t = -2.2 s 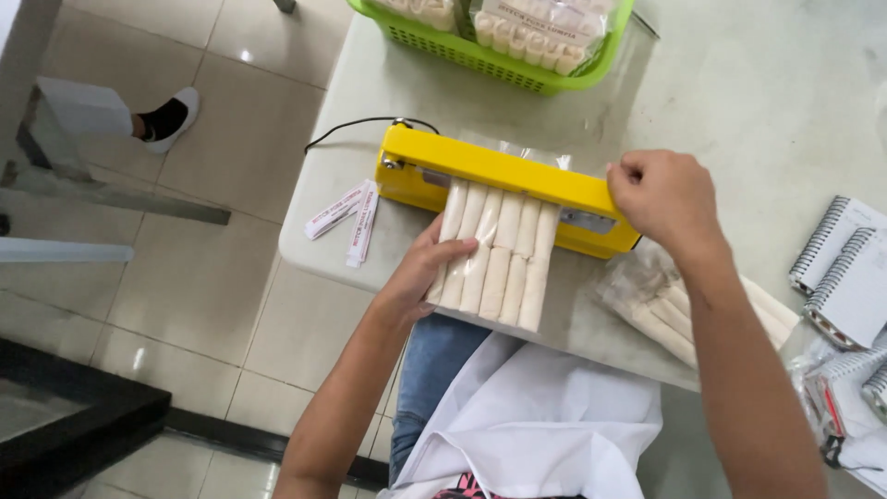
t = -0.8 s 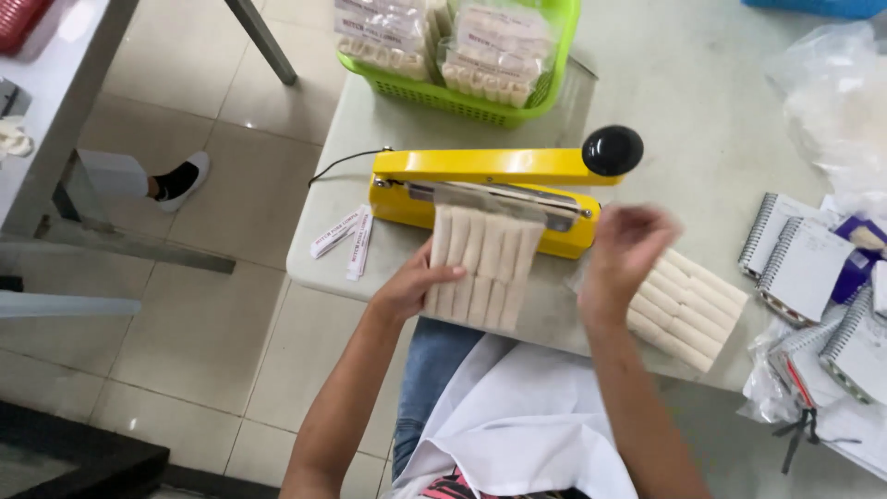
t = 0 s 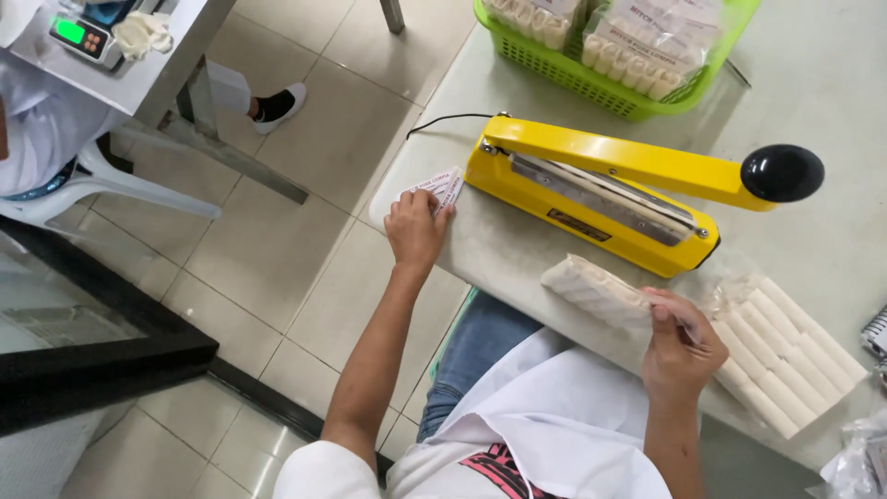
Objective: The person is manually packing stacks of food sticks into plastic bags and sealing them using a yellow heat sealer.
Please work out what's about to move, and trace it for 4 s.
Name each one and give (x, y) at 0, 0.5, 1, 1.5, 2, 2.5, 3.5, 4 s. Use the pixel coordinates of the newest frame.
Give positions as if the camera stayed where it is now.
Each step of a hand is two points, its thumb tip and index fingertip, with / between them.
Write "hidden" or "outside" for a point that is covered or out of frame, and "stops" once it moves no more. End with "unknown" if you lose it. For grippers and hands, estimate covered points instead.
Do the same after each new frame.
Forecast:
clear bag of food sticks: (603, 294) (604, 292) (615, 295) (640, 304) (633, 308) (629, 305) (605, 290) (584, 264)
white printed paper label: (446, 194) (445, 198) (622, 275) (641, 288) (659, 301) (638, 291) (631, 233) (606, 194)
left hand: (449, 214)/(432, 208) (434, 201)/(434, 198) (593, 265)/(594, 260) (638, 275)/(629, 283) (643, 287)/(645, 288) (618, 289)/(625, 284) (607, 268)/(601, 258) (581, 224)/(586, 233)
right hand: (655, 306)/(656, 305) (659, 298)/(657, 291) (671, 302)/(654, 294) (664, 299)/(645, 290) (669, 307)/(648, 288) (699, 305)/(653, 291) (704, 232)/(680, 243) (849, 112)/(817, 120)

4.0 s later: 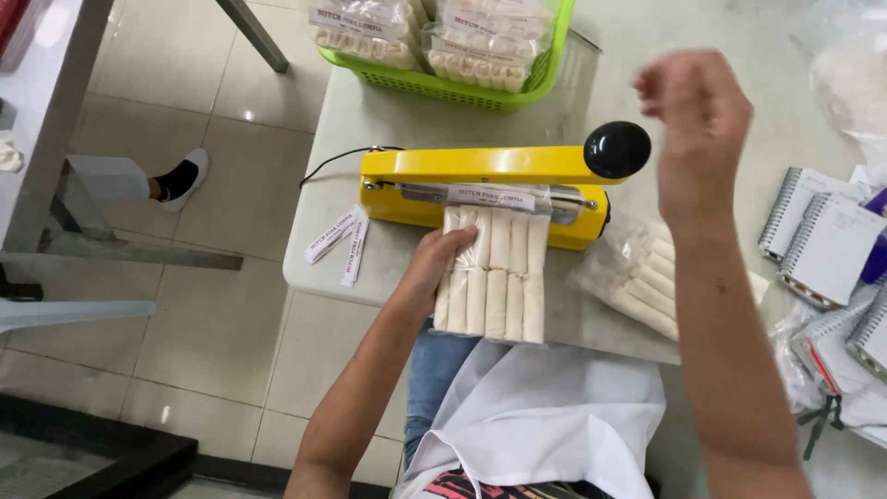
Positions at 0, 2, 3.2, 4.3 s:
clear bag of food sticks: (492, 270) outside hidden hidden
clear bag of food sticks: (649, 280) (699, 289) (651, 306) (490, 250)
left hand: (476, 235)/(486, 239) outside (607, 339)/(599, 256) (478, 251)/(467, 226)
right hand: (650, 83)/(631, 93) (598, 293)/(607, 285) (734, 324)/(711, 310) (628, 89)/(613, 102)

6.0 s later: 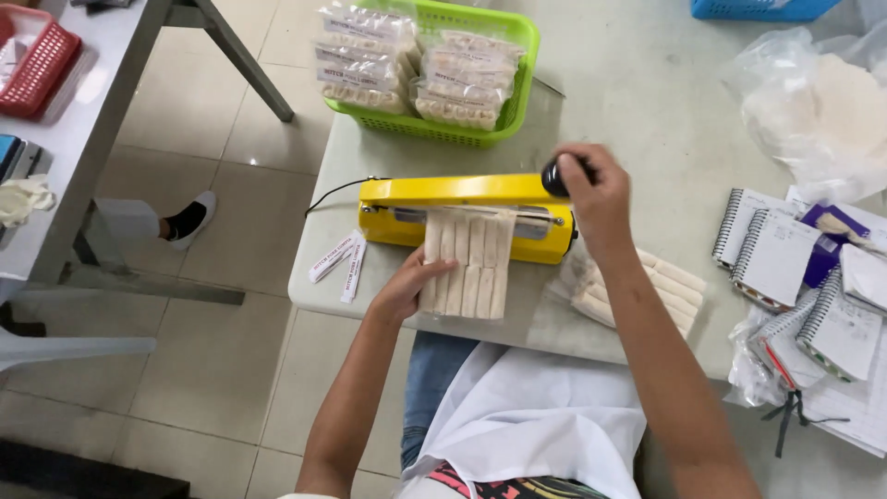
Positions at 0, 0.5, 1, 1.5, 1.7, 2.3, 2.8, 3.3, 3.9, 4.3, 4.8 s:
clear bag of food sticks: (466, 263) (481, 296) (501, 294) (508, 285) (507, 285) (510, 284) (513, 290) (533, 294) (522, 293) (519, 290) (516, 280)
white printed paper label: hidden hidden (354, 251) (351, 255) (349, 251) (357, 259) (520, 269) (555, 283) (540, 281) (531, 281) (515, 265)
left hand: (455, 265)/(452, 245) (469, 315)/(469, 277) (363, 271)/(347, 269) (338, 262)/(340, 260) (350, 262)/(344, 260) (353, 269)/(344, 268) (495, 256)/(501, 259) (545, 280)/(541, 269) (514, 283)/(528, 278) (507, 273)/(513, 271) (507, 306)/(508, 265)
right hand: (562, 163)/(564, 165) (521, 291)/(520, 290) (545, 291)/(544, 297) (556, 278)/(546, 282) (555, 278)/(547, 284) (559, 278)/(549, 283) (563, 285)/(547, 286) (565, 289)/(546, 282) (560, 282)/(544, 275) (577, 278)/(546, 279) (584, 262)/(553, 271)

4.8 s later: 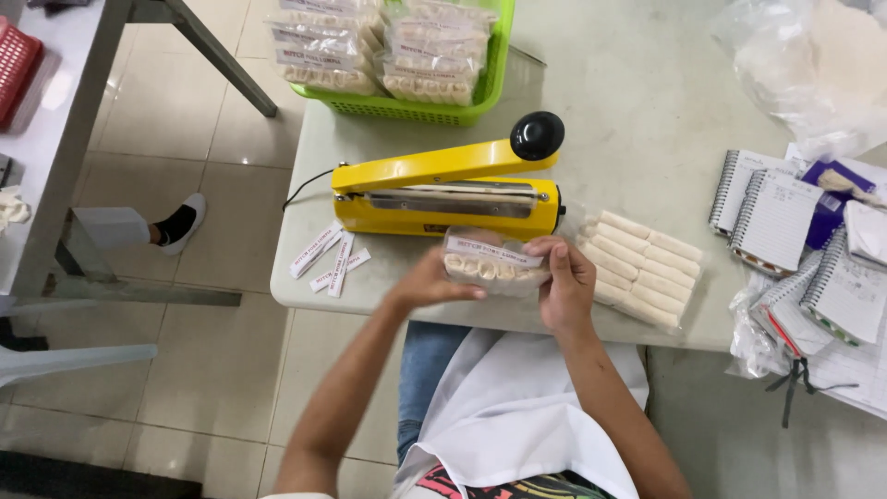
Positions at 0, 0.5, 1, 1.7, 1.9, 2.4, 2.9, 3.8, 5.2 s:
clear bag of food sticks: (495, 266) (470, 261) (456, 268) (459, 265) (458, 264) (434, 241) hidden hidden hidden
clear bag of food sticks: (639, 269) (639, 269) (639, 269) (639, 269) (639, 269) (639, 269) (638, 267) (661, 261) (521, 306)
white printed paper label: (492, 251) (461, 198) (448, 207) (452, 204) (452, 206) (434, 198) hidden hidden hidden
left hand: (486, 293)/(484, 252) (457, 230)/(456, 225) (451, 230)/(449, 229) (452, 231)/(452, 231) (452, 232)/(452, 230) (431, 234)/(427, 219) unknown
right hand: (564, 243)/(534, 254) (511, 181)/(520, 194) (513, 154)/(533, 173) (526, 167)/(533, 184) (526, 162)/(532, 180) (556, 213)/(577, 195) (557, 273)/(554, 263) (700, 288)/(683, 282) (557, 300)/(546, 291)

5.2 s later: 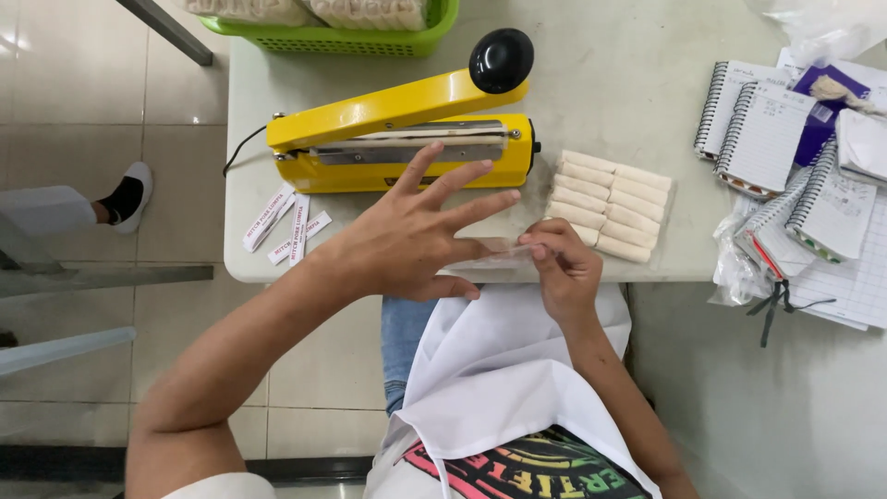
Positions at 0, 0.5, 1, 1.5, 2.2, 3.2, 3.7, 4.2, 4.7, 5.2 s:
clear bag of food sticks: (496, 258) (497, 256) (496, 255) (493, 241) (424, 200) (419, 199) (417, 202) (442, 220) (458, 239) (462, 234)
left hand: (476, 295)/(494, 258) (481, 289)/(500, 263) (460, 253)/(465, 239) (482, 250)/(478, 238) (381, 164)/(410, 174) (386, 151)/(409, 172) (400, 165)/(411, 183) (434, 242)/(429, 209) (304, 236)/(281, 230) (285, 227)/(285, 225)
right hand: (535, 247)/(523, 238) (539, 247)/(527, 247) (510, 268)/(513, 230) (522, 203)/(524, 207) (505, 26)/(480, 17) (499, 91)/(511, 116) (503, 76)/(502, 105) (483, 187)/(488, 202) (500, 235)/(503, 231) (510, 232)/(507, 225)

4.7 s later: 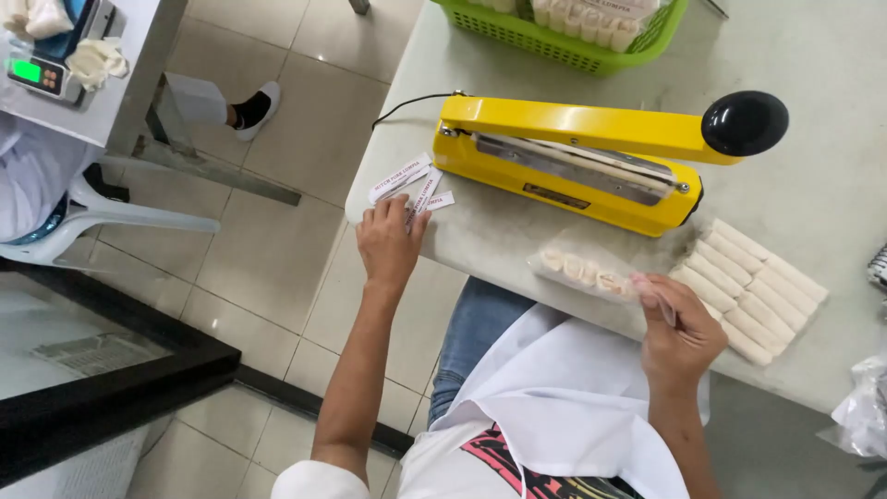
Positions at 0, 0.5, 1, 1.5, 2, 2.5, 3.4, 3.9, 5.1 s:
clear bag of food sticks: (585, 272) (593, 268) (598, 266) (633, 285) (632, 289) (618, 283) (612, 287) (606, 272) (574, 241)
white printed paper label: (424, 195) (423, 189) (557, 236) (606, 262) (654, 287) (629, 277) (634, 285) (607, 263) (597, 162)
left hand: (430, 209)/(412, 196) (417, 194)/(416, 192) (534, 224)/(548, 222) (636, 254)/(634, 262) (627, 282)/(635, 278) (604, 264)/(619, 266) (608, 271)/(601, 270) (588, 300)/(601, 257) (570, 183)/(579, 194)
right hand: (641, 287)/(644, 284) (652, 288)/(651, 280) (655, 288)/(648, 280) (643, 290)/(640, 282) (643, 291)/(640, 279) (678, 287)/(646, 278) (686, 292)/(646, 293) (695, 281)/(657, 286) (685, 93)/(704, 96)

